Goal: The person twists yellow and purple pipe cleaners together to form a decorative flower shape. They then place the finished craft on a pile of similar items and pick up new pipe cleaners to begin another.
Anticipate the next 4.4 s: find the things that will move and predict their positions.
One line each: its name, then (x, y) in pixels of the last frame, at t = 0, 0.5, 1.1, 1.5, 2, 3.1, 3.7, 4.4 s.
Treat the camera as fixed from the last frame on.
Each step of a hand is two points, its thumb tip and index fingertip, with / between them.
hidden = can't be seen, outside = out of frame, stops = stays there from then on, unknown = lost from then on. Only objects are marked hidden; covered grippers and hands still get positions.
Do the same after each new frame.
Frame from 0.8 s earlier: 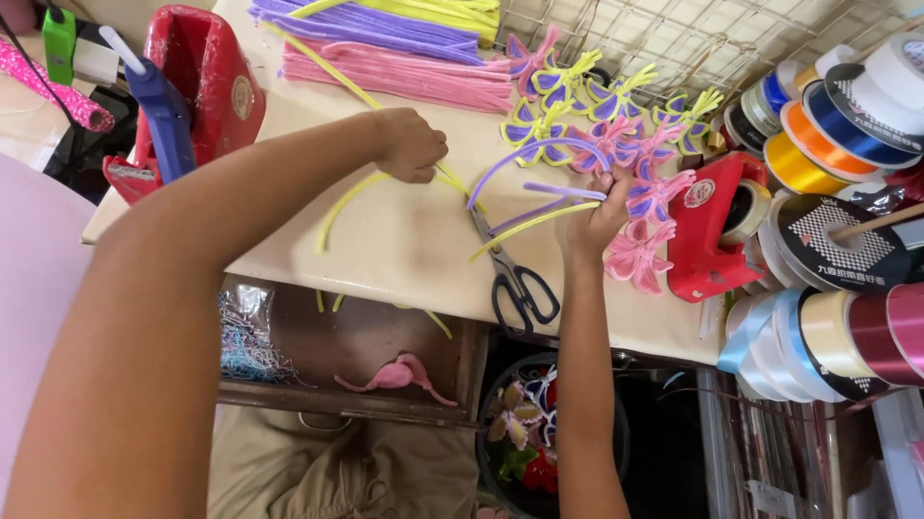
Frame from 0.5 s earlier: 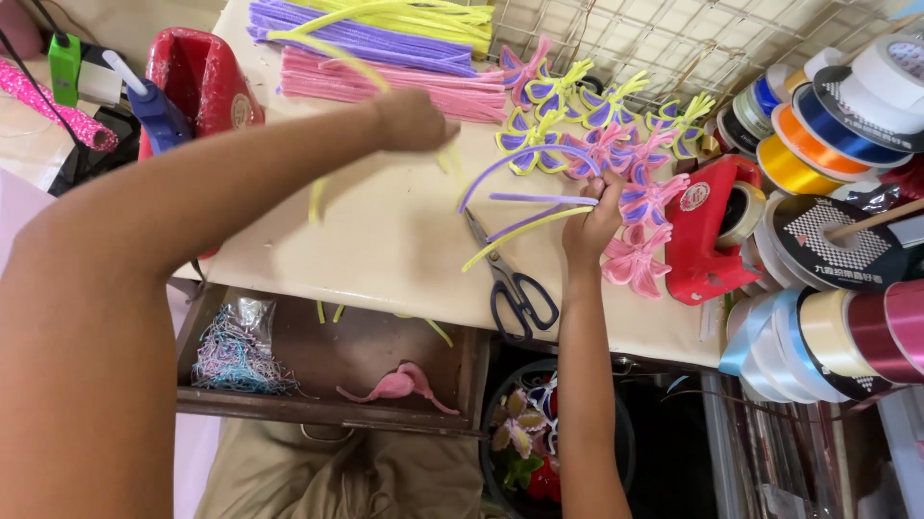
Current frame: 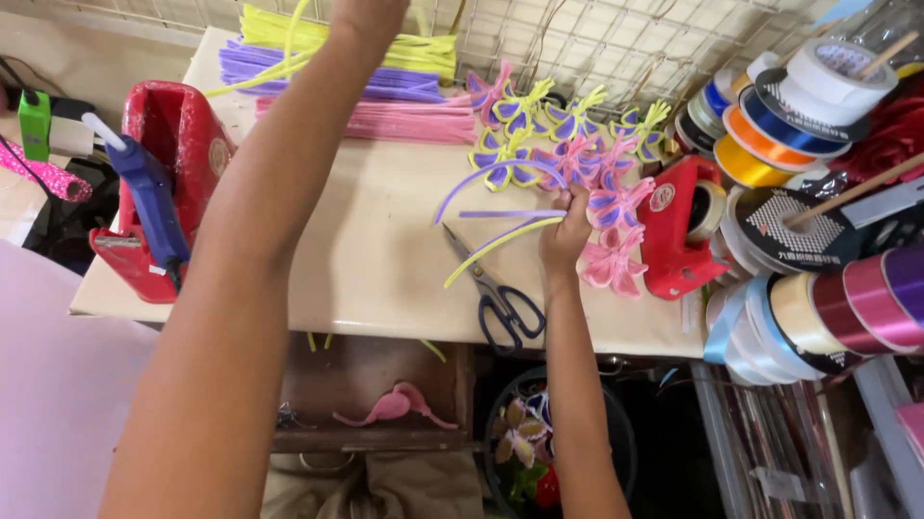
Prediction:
pair of yellow pipe cleaners: (306, 50) hidden hidden hidden (100, 125) stops
yellow pipe cleaner: (527, 226) (376, 270) (272, 281) (83, 400) outside hidden outside outside
curved purple pipe cleaner: (498, 164) (360, 223) (257, 254) stops
long purple pipe cleaner: (531, 213) (434, 207) (306, 228) (324, 220) (404, 71) (292, 167) stops
left hand: (441, 63)/(436, 44) (403, 215)/(409, 203) (431, 238)/(425, 186) (262, 237)/(275, 249) outside (321, 314)/(349, 292) (369, 333)/(390, 371) (372, 341)/(384, 389)
right hand: (566, 197)/(561, 190) (460, 224)/(456, 207) (469, 265)/(466, 285) (436, 238)/(425, 235) (433, 87)/(431, 85) (391, 334)/(370, 348) (376, 341)/(383, 331) (386, 328)/(395, 323)

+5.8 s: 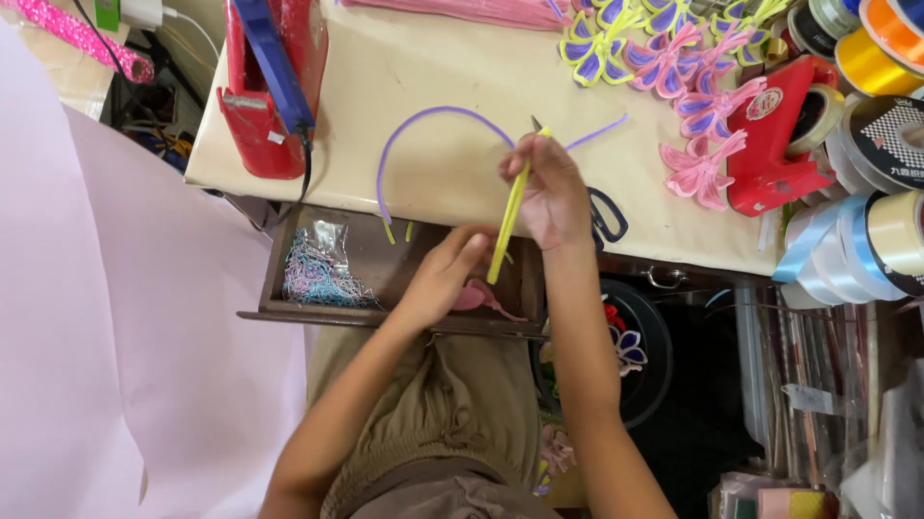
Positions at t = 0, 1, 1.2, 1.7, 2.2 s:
yellow pipe cleaner: (515, 202) (480, 85) stops
curved purple pipe cleaner: (423, 112) (385, 97) (392, 167) (449, 198) (544, 220)
left hand: (482, 241)/(497, 239) (409, 203)/(414, 186) (446, 204)/(453, 192) (380, 158)/(402, 167) (444, 185)/(454, 189)
right hand: (544, 142)/(523, 148) (479, 144)/(491, 151) (478, 190)/(477, 181) (601, 246)/(593, 240) (628, 229)/(637, 201)

